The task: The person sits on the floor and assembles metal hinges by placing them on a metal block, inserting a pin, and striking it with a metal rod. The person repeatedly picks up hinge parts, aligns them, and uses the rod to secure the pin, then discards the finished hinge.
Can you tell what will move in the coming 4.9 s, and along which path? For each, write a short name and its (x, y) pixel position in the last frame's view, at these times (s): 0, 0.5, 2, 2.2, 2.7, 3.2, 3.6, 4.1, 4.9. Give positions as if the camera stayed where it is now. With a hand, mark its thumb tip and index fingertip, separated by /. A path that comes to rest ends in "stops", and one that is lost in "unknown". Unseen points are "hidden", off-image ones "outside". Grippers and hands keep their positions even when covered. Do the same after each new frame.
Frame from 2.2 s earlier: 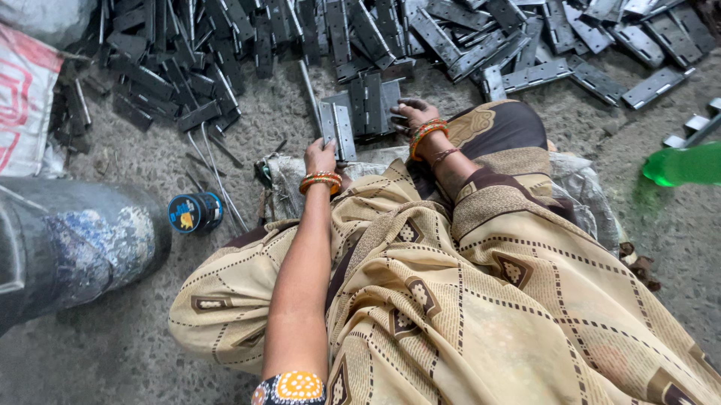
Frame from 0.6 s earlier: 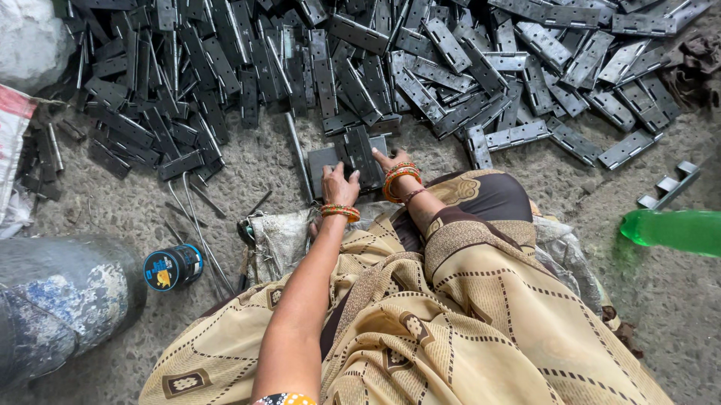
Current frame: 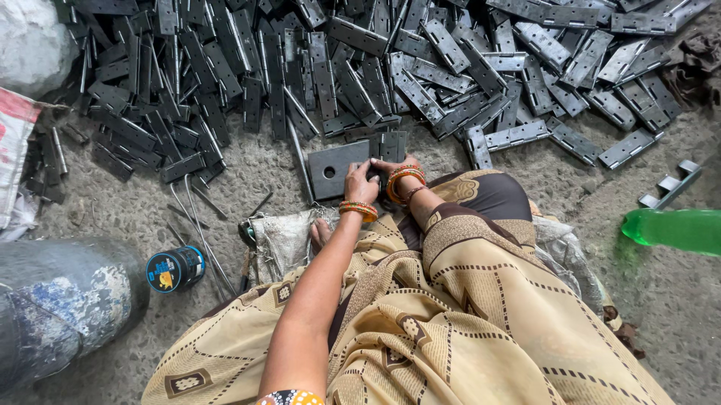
metal rod: (300, 161) (300, 161) (300, 161) (302, 161) (298, 161) (296, 157) (222, 110) (348, 161) (340, 174)
stack of dark metal hinges: (385, 152) (375, 162) (371, 164) (372, 164) (365, 163) (361, 168) (359, 167) stops
left hand: (377, 178)/(372, 160) (378, 183)/(363, 174) (324, 198)/(315, 185) (325, 198)/(314, 185) (319, 195)/(308, 189) (310, 175)/(304, 183) (254, 156)/(268, 151) (340, 193)/(330, 178) (343, 201)/(337, 192)
right hand: (373, 163)/(395, 162) (369, 173)/(389, 176) (366, 177)/(368, 154) (366, 178)/(367, 154) (360, 178)/(360, 156) (354, 180)/(356, 160) stops

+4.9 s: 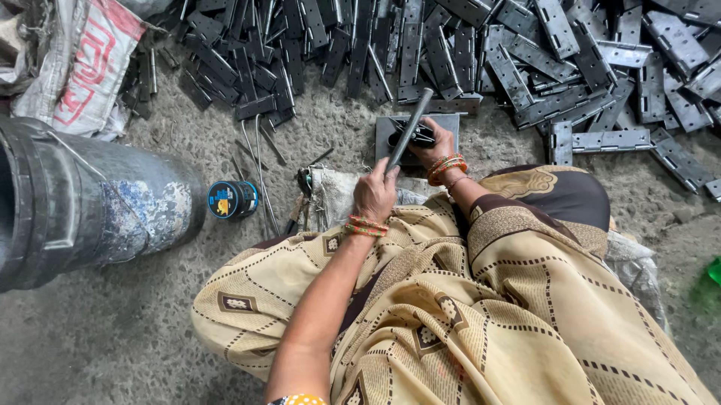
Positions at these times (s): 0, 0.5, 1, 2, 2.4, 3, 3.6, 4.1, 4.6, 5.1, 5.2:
metal rod: (409, 130) (403, 115) (276, 61) (410, 121) (324, 69) (326, 69) (360, 60) (396, 112) (387, 116) (353, 76) (386, 112)
left hand: (397, 164)/(393, 154) (388, 151)/(383, 140) (337, 133)/(327, 111) (399, 159)/(395, 153) (347, 133)/(342, 115) (346, 129)/(339, 111) (362, 130)/(358, 114) (381, 143)/(380, 142) (378, 151)/(375, 156) (360, 140)/(354, 127) (369, 146)/(365, 141)

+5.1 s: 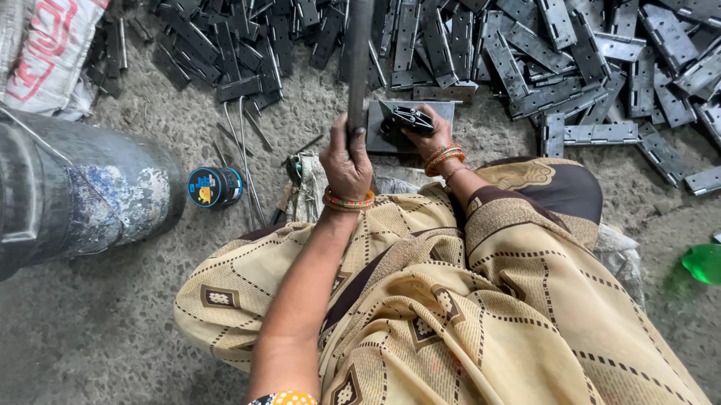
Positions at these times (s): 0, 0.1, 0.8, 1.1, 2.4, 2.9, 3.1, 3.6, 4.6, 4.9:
metal rod: (359, 62) (387, 103) (344, 102) (362, 86) (350, 108) stops
stack of dark metal hinges: (408, 120) (409, 119) (405, 126) (411, 116) (417, 116) (394, 145) (344, 158) outside hidden hidden
left hand: (362, 130)/(355, 116) (368, 137)/(362, 132) (344, 124)/(337, 131) (370, 130)/(364, 107) (415, 139)/(406, 124) (398, 183)/(376, 147) (343, 198)/(337, 161) outside (692, 344)/(702, 320) (699, 370)/(719, 345)
right hand: (403, 130)/(412, 116) (403, 129)/(412, 113) (403, 134)/(412, 117) (407, 126)/(418, 105) (424, 124)/(430, 123) (403, 150)/(423, 140) (356, 165)/(373, 138) (327, 212)/(314, 177) outside outside

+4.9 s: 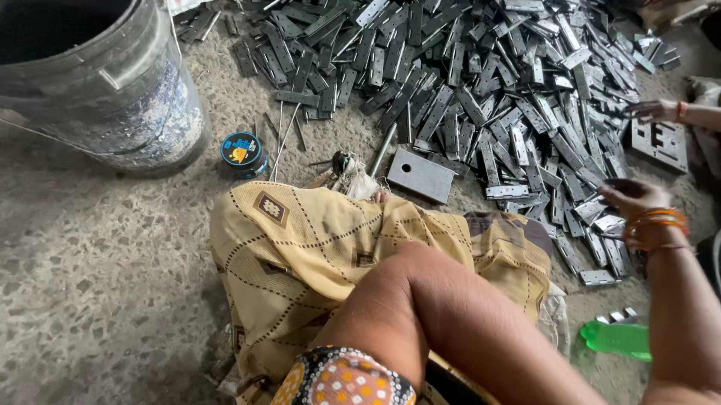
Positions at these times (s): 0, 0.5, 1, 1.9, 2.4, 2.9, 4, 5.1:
steel butt hinge: hidden hidden hidden (319, 115) (336, 118) hidden (439, 162) (421, 179)
left hand: (615, 385)/(621, 369) (526, 270)/(540, 240) (330, 153)/(323, 152) (322, 141)/(308, 135) (337, 126)/(336, 137) (395, 160)/(392, 152) (420, 172)/(417, 168) (383, 123)/(370, 111)
right hand: (601, 192)/(606, 185) (453, 169)/(453, 162) (446, 175)/(442, 175) (440, 169)/(435, 170) (435, 177)/(431, 177) (432, 181)/(429, 182) (450, 166)/(439, 169) (428, 182)/(432, 180)

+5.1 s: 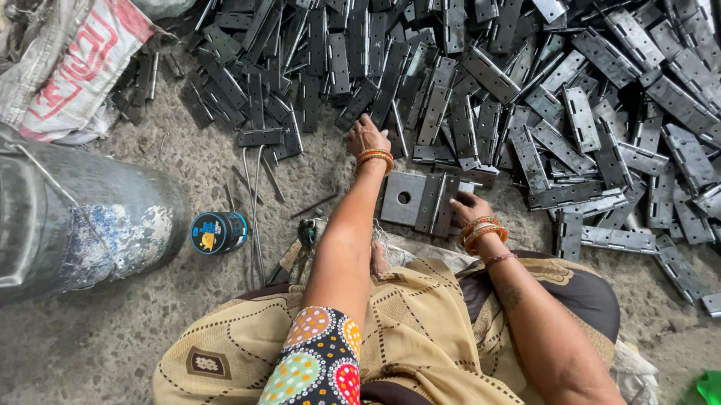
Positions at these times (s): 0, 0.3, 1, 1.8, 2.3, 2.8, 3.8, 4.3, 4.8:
steel butt hinge: (439, 205) (437, 203) (429, 206) (423, 190) (423, 190) (423, 190) hidden hidden hidden
steel butt hinge: (358, 104) (354, 104) (345, 82) (432, 182) (453, 185) (444, 188) (422, 199) (429, 205) (426, 207)
left hand: (385, 130)/(366, 118) (373, 133)/(357, 126) (369, 120)/(346, 100) (421, 209)/(416, 202) (450, 208)/(442, 199) (423, 196)/(423, 194) (418, 226)/(418, 219) (416, 221)/(408, 213) (409, 219)/(401, 209)
right hand: (452, 199)/(459, 191) (449, 200)/(462, 192) (444, 199)/(453, 190) (441, 179)/(432, 185) (459, 180)/(441, 182) (460, 179)/(454, 177) (437, 196)/(441, 185) (475, 184)/(493, 171) (487, 170)/(498, 165)

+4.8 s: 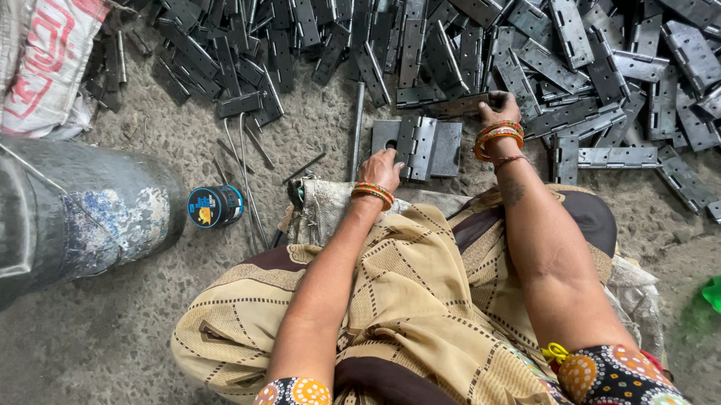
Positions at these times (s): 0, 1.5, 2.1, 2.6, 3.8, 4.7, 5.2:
steel butt hinge: (415, 147) (411, 131) (411, 131) (411, 131) (410, 137) (376, 139) (376, 139)
folded steel hinge: hidden (357, 92) (425, 118) (435, 115) (478, 117) (461, 128) (460, 120)
left hand: (401, 164)/(393, 156) (369, 107)/(356, 99) (417, 151)/(406, 138) (418, 140)/(415, 137) (409, 167)/(407, 138) (350, 153)/(341, 144) (339, 152)/(336, 147)
right hand: (481, 101)/(493, 93) (437, 116)/(436, 107) (420, 120)/(425, 119) (430, 121)/(431, 113) (468, 117)/(479, 116) (447, 145)/(474, 143) (448, 150)/(470, 142)

